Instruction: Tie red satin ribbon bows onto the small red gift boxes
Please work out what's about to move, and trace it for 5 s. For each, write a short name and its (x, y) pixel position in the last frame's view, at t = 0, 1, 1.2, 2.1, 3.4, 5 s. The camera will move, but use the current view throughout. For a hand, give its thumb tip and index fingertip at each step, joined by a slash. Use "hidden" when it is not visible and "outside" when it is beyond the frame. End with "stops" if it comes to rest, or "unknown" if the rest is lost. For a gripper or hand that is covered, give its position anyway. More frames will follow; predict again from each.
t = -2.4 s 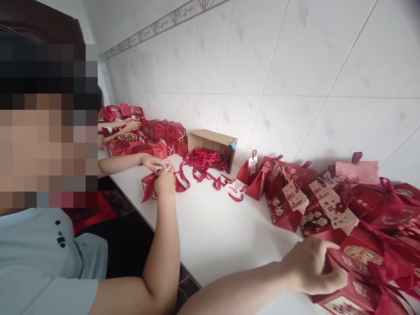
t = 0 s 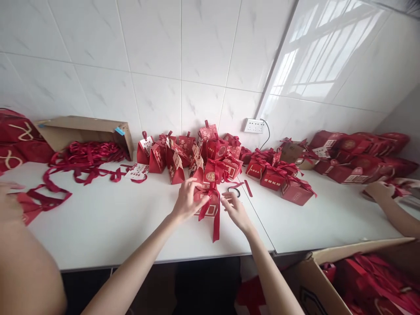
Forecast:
red satin ribbon: (214, 196) (212, 164) (215, 158) (204, 197) (207, 199) (199, 201)
left hand: (206, 196)/(202, 187) (197, 146)/(206, 147) (210, 152)/(217, 147) (201, 199)/(202, 200) (206, 199)/(207, 199) (104, 202)/(112, 212)
right hand: (220, 198)/(221, 198) (221, 157)/(217, 156) (215, 151)/(216, 154) (212, 198)/(209, 201) (215, 196)/(212, 198) (212, 201)/(214, 201)

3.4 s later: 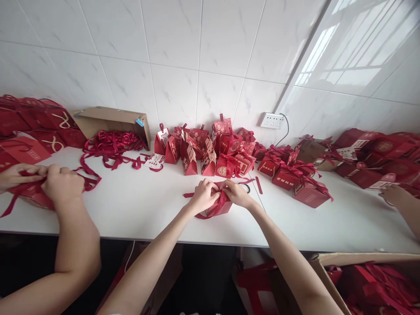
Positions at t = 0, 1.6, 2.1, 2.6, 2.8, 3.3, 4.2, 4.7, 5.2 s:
red satin ribbon: (219, 192) (216, 193) (218, 193) (220, 184) (219, 183) (220, 185) (221, 166) (221, 153) (217, 152)
left hand: (216, 192)/(217, 192) (130, 187)/(136, 195) (199, 187)/(198, 189) (204, 178)/(204, 180) (202, 173)/(200, 175) (190, 163)/(187, 168) (210, 149)/(207, 151) (222, 152)/(221, 154) (221, 146)/(216, 154)
right hand: (225, 190)/(222, 192) (222, 194)/(224, 194) (218, 193)/(224, 194) (227, 188)/(235, 191) (236, 181)/(240, 184) (257, 170)/(254, 164) (243, 157)/(246, 148) (225, 149)/(226, 152) (220, 149)/(232, 133)

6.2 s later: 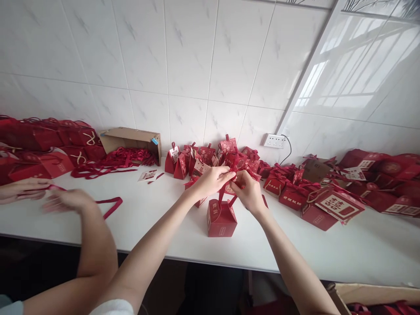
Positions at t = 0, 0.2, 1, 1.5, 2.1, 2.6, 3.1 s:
red satin ribbon: (228, 179) (228, 180) (225, 178) (223, 201) (223, 207) (223, 209) (223, 212)
left hand: (237, 173)/(225, 184) (234, 172)/(228, 184) (218, 169)/(223, 174) (186, 191)/(188, 193) (179, 202)/(181, 203) (176, 208)/(177, 208) (212, 206)/(208, 214)
right hand: (230, 182)/(233, 180) (232, 180)/(231, 178) (238, 175)/(235, 175) (264, 193)/(266, 189) (268, 205)/(273, 202) (265, 212)/(269, 211) (234, 201)/(234, 213)

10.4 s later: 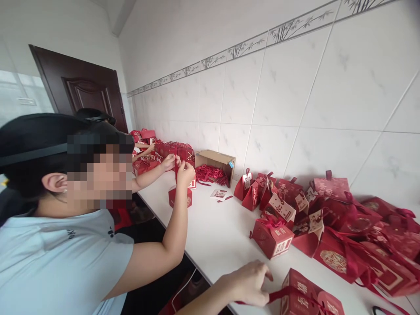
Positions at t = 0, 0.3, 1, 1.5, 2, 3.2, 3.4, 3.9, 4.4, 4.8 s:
small red gift box: (310, 300) (309, 314) (322, 313) (320, 314) (320, 314) (315, 314) stops
red satin ribbon: (318, 303) (315, 304) (324, 297) (315, 286) (323, 284) (316, 287) (318, 286) (317, 285) (315, 288) (315, 288)
left hand: (271, 297)/(276, 287) (282, 293)/(286, 282) (300, 278)/(284, 283) (305, 283)/(293, 282) (320, 277)/(326, 290) (310, 289)/(309, 292) (311, 285)/(310, 292) (311, 277)/(308, 285) (311, 271)/(305, 279) (309, 271)/(306, 277)

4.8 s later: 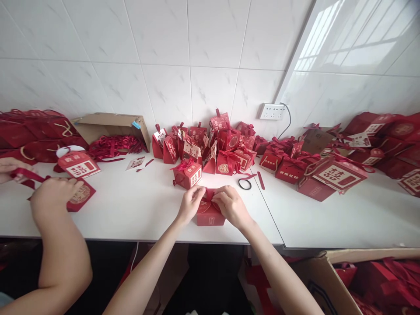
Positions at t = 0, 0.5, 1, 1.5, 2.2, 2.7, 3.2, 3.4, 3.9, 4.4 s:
red satin ribbon: (209, 195) (210, 200) (209, 201) (210, 201) (215, 201) (217, 202) (215, 202) (216, 202) (217, 198) (216, 197)
left hand: (205, 188)/(206, 192) (195, 199)/(196, 204) (201, 201)/(199, 206) (199, 202)/(196, 210) (208, 201)/(206, 203) (211, 202)/(212, 203) stops
right hand: (215, 196)/(213, 200) (234, 198)/(225, 201) (215, 197)/(227, 213) (221, 197)/(227, 207) (209, 185)/(211, 188) (204, 189)/(203, 192) (202, 182)/(201, 185) (220, 179)/(223, 191) (224, 187)/(227, 194) (220, 182)/(217, 180)

